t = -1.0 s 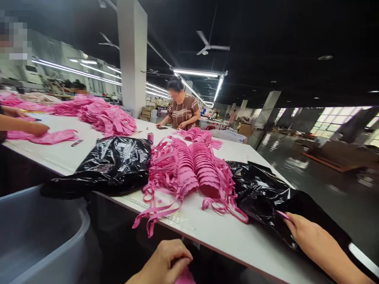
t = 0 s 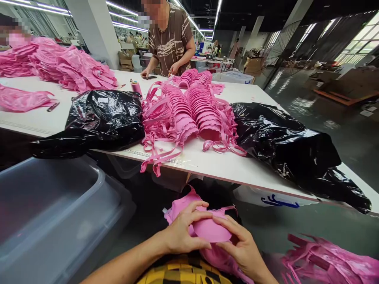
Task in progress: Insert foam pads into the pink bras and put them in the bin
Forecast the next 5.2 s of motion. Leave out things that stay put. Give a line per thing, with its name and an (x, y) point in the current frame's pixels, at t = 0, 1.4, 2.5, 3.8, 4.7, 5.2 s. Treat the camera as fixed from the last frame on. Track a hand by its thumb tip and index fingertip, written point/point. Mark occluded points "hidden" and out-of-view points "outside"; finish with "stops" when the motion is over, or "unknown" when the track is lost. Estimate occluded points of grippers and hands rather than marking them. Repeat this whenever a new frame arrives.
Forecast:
pink lace-trimmed bra: (198, 217) (198, 217) (198, 217) (199, 231) (193, 229) (198, 228)
pink oval foam pad: (211, 230) (194, 230) (192, 232) (182, 200) hidden hidden
left hand: (213, 255)/(214, 216) (194, 233)/(200, 230) (188, 244)/(196, 231) (174, 196)/(175, 200) (179, 211)/(171, 213) (178, 213)/(170, 215)
right hand: (215, 241)/(212, 220) (193, 232)/(191, 224) (193, 223)/(193, 225) (192, 204)/(187, 205) (190, 212)/(188, 220) (188, 199)/(192, 210)

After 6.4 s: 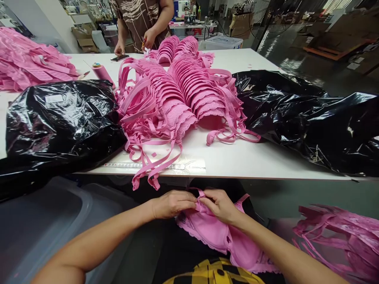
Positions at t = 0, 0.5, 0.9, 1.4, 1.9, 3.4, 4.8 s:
pink lace-trimmed bra: (224, 235) (222, 232) (208, 221) (218, 212) (221, 211) (218, 231) (215, 212)
left hand: (188, 207)/(199, 211) (193, 203)/(198, 206) (181, 208)/(186, 210) (188, 221)/(196, 219) (186, 230)/(195, 228) (196, 233)/(201, 238) (195, 231)/(195, 237)
right hand: (200, 197)/(205, 207) (196, 194)/(197, 204) (220, 241)/(213, 202) (210, 229)/(210, 237) (199, 221)/(198, 225) (214, 216)/(207, 209) (199, 232)/(200, 242)

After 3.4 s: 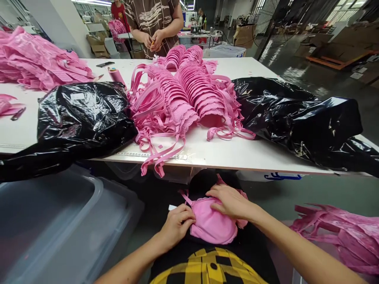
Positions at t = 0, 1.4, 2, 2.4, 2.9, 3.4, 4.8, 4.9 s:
pink lace-trimmed bra: (214, 217) (212, 199) (213, 198) (214, 195) (218, 200) (208, 211) (209, 199) (210, 199)
left hand: (194, 218)/(199, 223) (193, 215)/(194, 219) (192, 216)/(194, 218) (201, 213)/(195, 205) (202, 225)/(201, 221) (193, 220)/(188, 209) (195, 217)/(191, 219) (196, 217)/(191, 220)
right hand: (211, 204)/(205, 198) (197, 214)/(197, 223) (198, 216)/(199, 224) (202, 212)/(204, 222) (206, 228)/(204, 239) (213, 203)/(207, 198) (197, 220)/(199, 229) (197, 221)/(198, 229)

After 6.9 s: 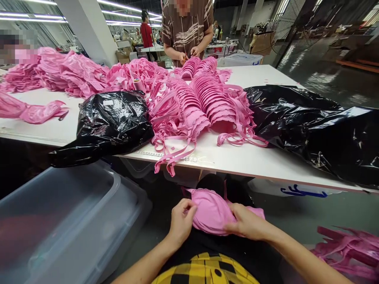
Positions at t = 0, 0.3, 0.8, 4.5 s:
left hand: (195, 206)/(195, 212) (197, 204)/(195, 209) (201, 207)/(200, 203) (160, 186)/(155, 186)
right hand: (227, 224)/(226, 220) (231, 224)/(225, 219) (218, 205)/(230, 217) unknown

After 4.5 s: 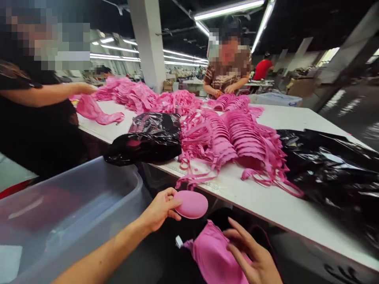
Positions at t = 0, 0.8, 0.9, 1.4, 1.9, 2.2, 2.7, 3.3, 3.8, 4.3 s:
pink oval foam pad: (191, 204) (247, 283) (249, 283) outside (257, 272) (252, 274) (259, 283) outside outside outside
left hand: (184, 200)/(178, 198) (249, 283)/(244, 271) outside/(249, 273) (257, 280)/(248, 269) (257, 274)/(248, 259) (257, 280)/(249, 269) outside outside outside outside

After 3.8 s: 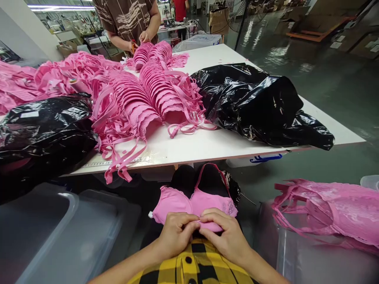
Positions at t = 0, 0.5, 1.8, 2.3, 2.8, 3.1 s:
pink lace-trimmed bra: (192, 205) (192, 205) (195, 206) (198, 199) (199, 193) (198, 194)
pink oval foam pad: (210, 226) (232, 235) (217, 218) (217, 215) hidden hidden
left hand: (199, 222)/(204, 227) (219, 225)/(222, 232) (206, 218)/(206, 219) (208, 210)/(210, 214) (208, 204)/(209, 208) (201, 203)/(202, 205)
right hand: (202, 229)/(200, 225) (221, 229)/(220, 233) (227, 221)/(220, 223) (225, 220)/(218, 218) (221, 206)/(217, 207) (218, 206)/(213, 206)

